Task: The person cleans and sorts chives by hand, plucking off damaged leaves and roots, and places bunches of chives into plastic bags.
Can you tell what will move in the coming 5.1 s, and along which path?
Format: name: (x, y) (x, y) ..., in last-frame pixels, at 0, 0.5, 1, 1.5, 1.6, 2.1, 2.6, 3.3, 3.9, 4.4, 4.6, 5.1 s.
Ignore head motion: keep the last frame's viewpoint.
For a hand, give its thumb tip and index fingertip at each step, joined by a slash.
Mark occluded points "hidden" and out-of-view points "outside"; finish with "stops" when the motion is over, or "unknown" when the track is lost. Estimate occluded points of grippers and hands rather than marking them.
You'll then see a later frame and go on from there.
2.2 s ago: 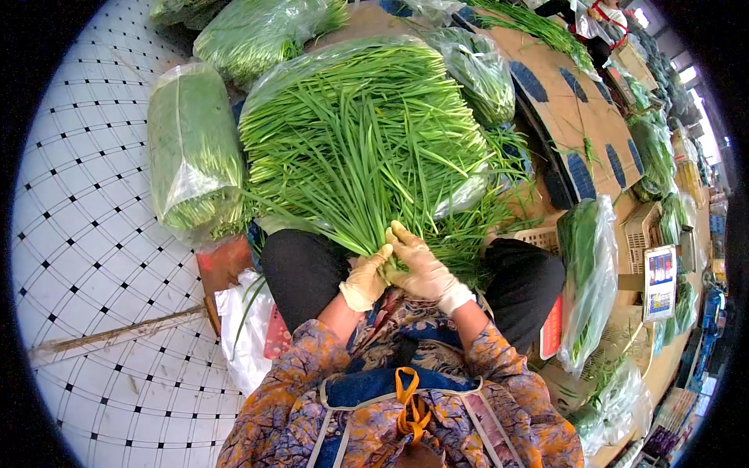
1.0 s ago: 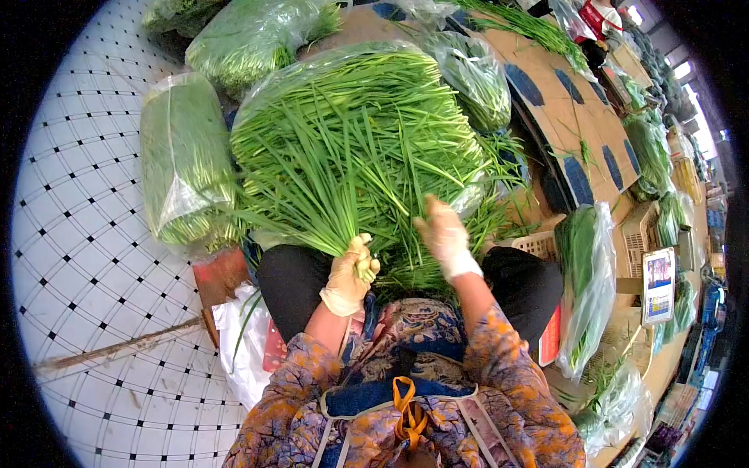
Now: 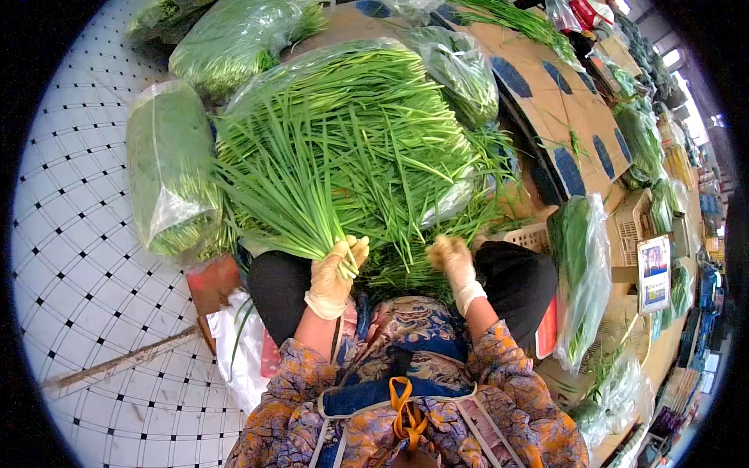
bunch of green chives: (302, 208) (309, 205) (335, 218) (339, 230) (337, 230) (333, 232) (328, 227) (327, 216) (330, 213) (348, 207) (314, 223) (358, 224)
left hand: (341, 245)/(344, 240) (346, 241)/(350, 232) (369, 264)/(370, 250) (374, 285)/(374, 272) (372, 283)/(371, 270) (368, 280)/(373, 274) (362, 278)/(359, 270) (370, 252)/(374, 244) (378, 265)/(371, 252) (386, 277)/(384, 266) (355, 286)/(360, 280) (394, 287)/(393, 268)
right hand: (439, 236)/(436, 238) (469, 214)/(463, 208) (386, 289)/(382, 264) (385, 257)/(390, 263) (385, 257)/(390, 265) (462, 226)/(454, 228) (443, 240)/(443, 243) (393, 263)/(398, 256) (433, 231)/(427, 235) (457, 227)/(440, 234) (490, 228)/(478, 229) (404, 273)/(402, 255)

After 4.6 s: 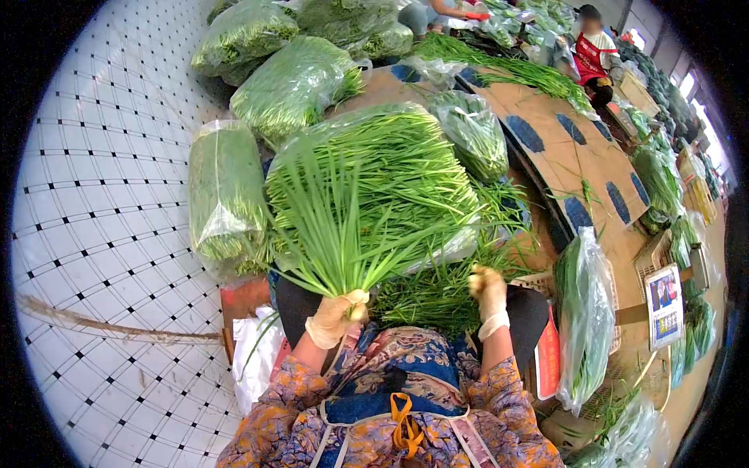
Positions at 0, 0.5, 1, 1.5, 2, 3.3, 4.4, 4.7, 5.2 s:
bunch of green chives: (331, 240) (363, 242) (363, 237) (380, 236) (475, 234) (584, 319) hidden hidden hidden
clear plastic bag of chives: (584, 316) (584, 316) (584, 316) (584, 316) (584, 316) (576, 303) (591, 313) stops
left hand: (357, 292)/(362, 290) (385, 293)/(389, 282) (389, 281)/(390, 276) (396, 281)/(401, 279) (425, 309)/(427, 297) (587, 233)/(584, 236) (396, 275)/(399, 271) (405, 278)/(407, 274) (409, 284)/(411, 278)
right hand: (484, 264)/(474, 265) (395, 285)/(396, 272) (433, 305)/(445, 279) (394, 335)/(390, 325) (435, 277)/(432, 263) (596, 364)/(612, 350) (455, 204)/(458, 202) (434, 179)/(433, 142) (439, 199)/(443, 163)

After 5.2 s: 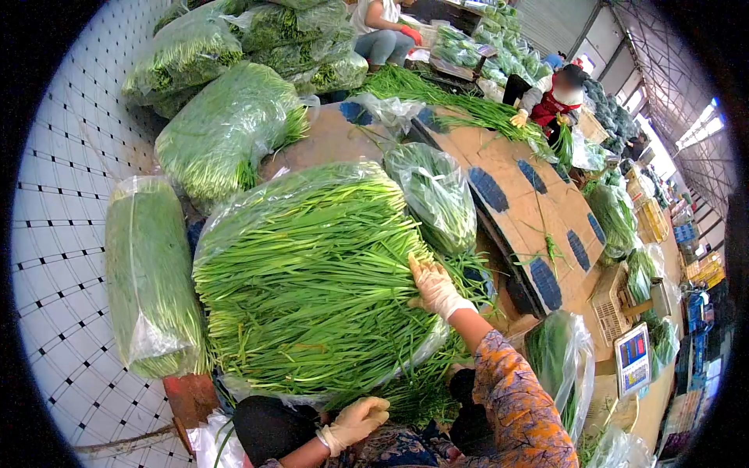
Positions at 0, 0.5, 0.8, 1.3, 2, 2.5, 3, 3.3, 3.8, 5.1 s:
bunch of green chives: hidden (360, 281) (355, 283) (486, 233) (393, 343) (367, 368) (369, 379) (363, 376) (368, 378) (357, 376)
left hand: (388, 416)/(387, 404) (384, 411)/(382, 401) (376, 405)/(374, 398) (372, 408)/(373, 403) (363, 397)/(373, 397) (378, 407)/(393, 402) (375, 422)/(389, 420) (383, 421)/(384, 415) (364, 421)/(377, 410) (361, 423)/(369, 415)
right hand: (408, 300)/(412, 256) (396, 315)/(405, 294) (405, 310)/(406, 302) (482, 338)/(478, 320) (410, 390)/(407, 393) (391, 427)/(388, 427) (395, 425)/(395, 424) (412, 411)/(413, 402) (381, 414)/(387, 412) (372, 409)/(371, 408)

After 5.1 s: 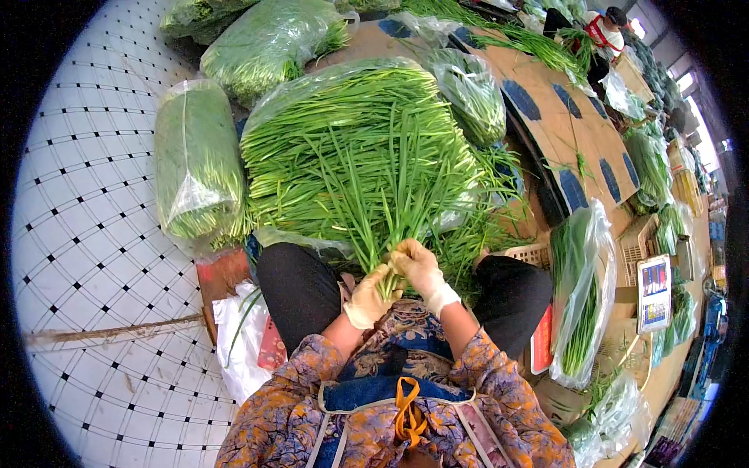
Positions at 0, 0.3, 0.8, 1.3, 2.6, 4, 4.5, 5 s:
bunch of green chives: (384, 216) (388, 221) (381, 224) (382, 229) (372, 216) (393, 192) (385, 222) (395, 206)
left hand: (382, 266)/(391, 262) (390, 277)/(402, 274) (383, 270)/(401, 271) (384, 267)/(403, 266) (392, 269)/(398, 267) (404, 272)/(415, 259) (385, 274)/(399, 271) (396, 278)/(403, 273)
right hand: (395, 255)/(394, 256) (389, 295)/(387, 287) (418, 238)/(419, 222) (406, 236)/(413, 237) (537, 227)/(531, 225) (402, 247)/(394, 234) (409, 262)/(402, 264) (398, 265)/(395, 263)

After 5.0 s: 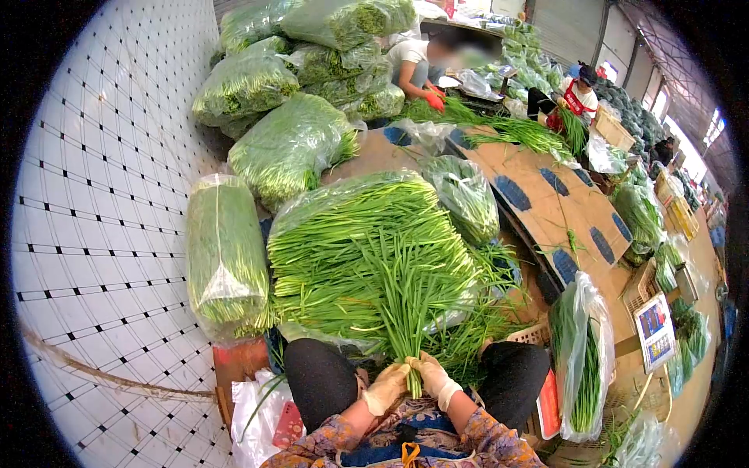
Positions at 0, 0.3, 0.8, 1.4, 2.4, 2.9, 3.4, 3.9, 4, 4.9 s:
bunch of green chives: (405, 307) (399, 309) (400, 325) (398, 323) (406, 329) (408, 333) (406, 334) (406, 333) (406, 334) (406, 315)
right hand: (409, 356)/(406, 355) (411, 356)/(401, 361) (424, 354)/(422, 351) (422, 353)/(423, 358) (424, 341)/(426, 343) (421, 358)/(429, 362) (414, 354)/(424, 353) (428, 347)/(424, 352) (432, 348)/(427, 352) (454, 356)/(448, 356)

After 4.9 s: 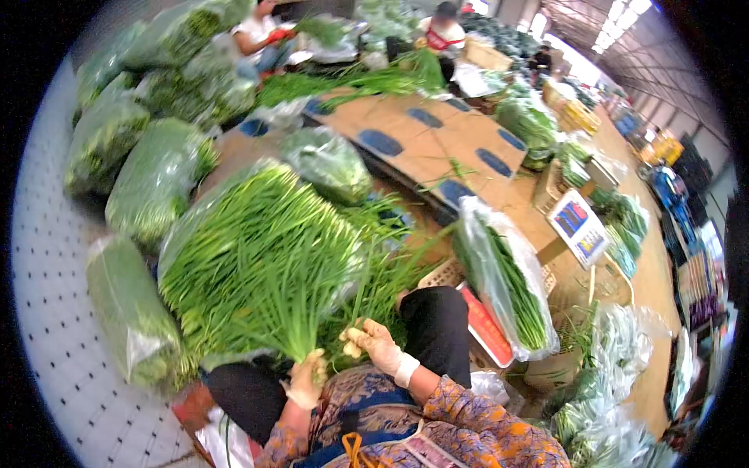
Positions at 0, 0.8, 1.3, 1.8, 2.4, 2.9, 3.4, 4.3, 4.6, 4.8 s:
bunch of green chives: (295, 307) (371, 228) (485, 245) hidden hidden hidden hidden hidden hidden hidden
bunch of green chives: hidden hidden hidden hidden hidden hidden (277, 228) (252, 289) (262, 304) (265, 301)
clear plastic bag of chives: (506, 278) (506, 278) (510, 272) (496, 263) (510, 261) stops
left hand: (316, 356)/(322, 353) (385, 306)/(381, 298) (479, 215)/(479, 217) (395, 298)/(387, 282) (268, 329)/(263, 322) (275, 279)/(271, 269) unknown
right hand: (350, 333)/(346, 334) (419, 299)/(430, 244) (519, 288)/(523, 272) (495, 267)/(496, 248) (336, 298)/(330, 275) (329, 204)/(308, 191) (320, 220)/(314, 204) (311, 324)/(316, 301) (307, 290)/(318, 276) (306, 319)/(315, 280)

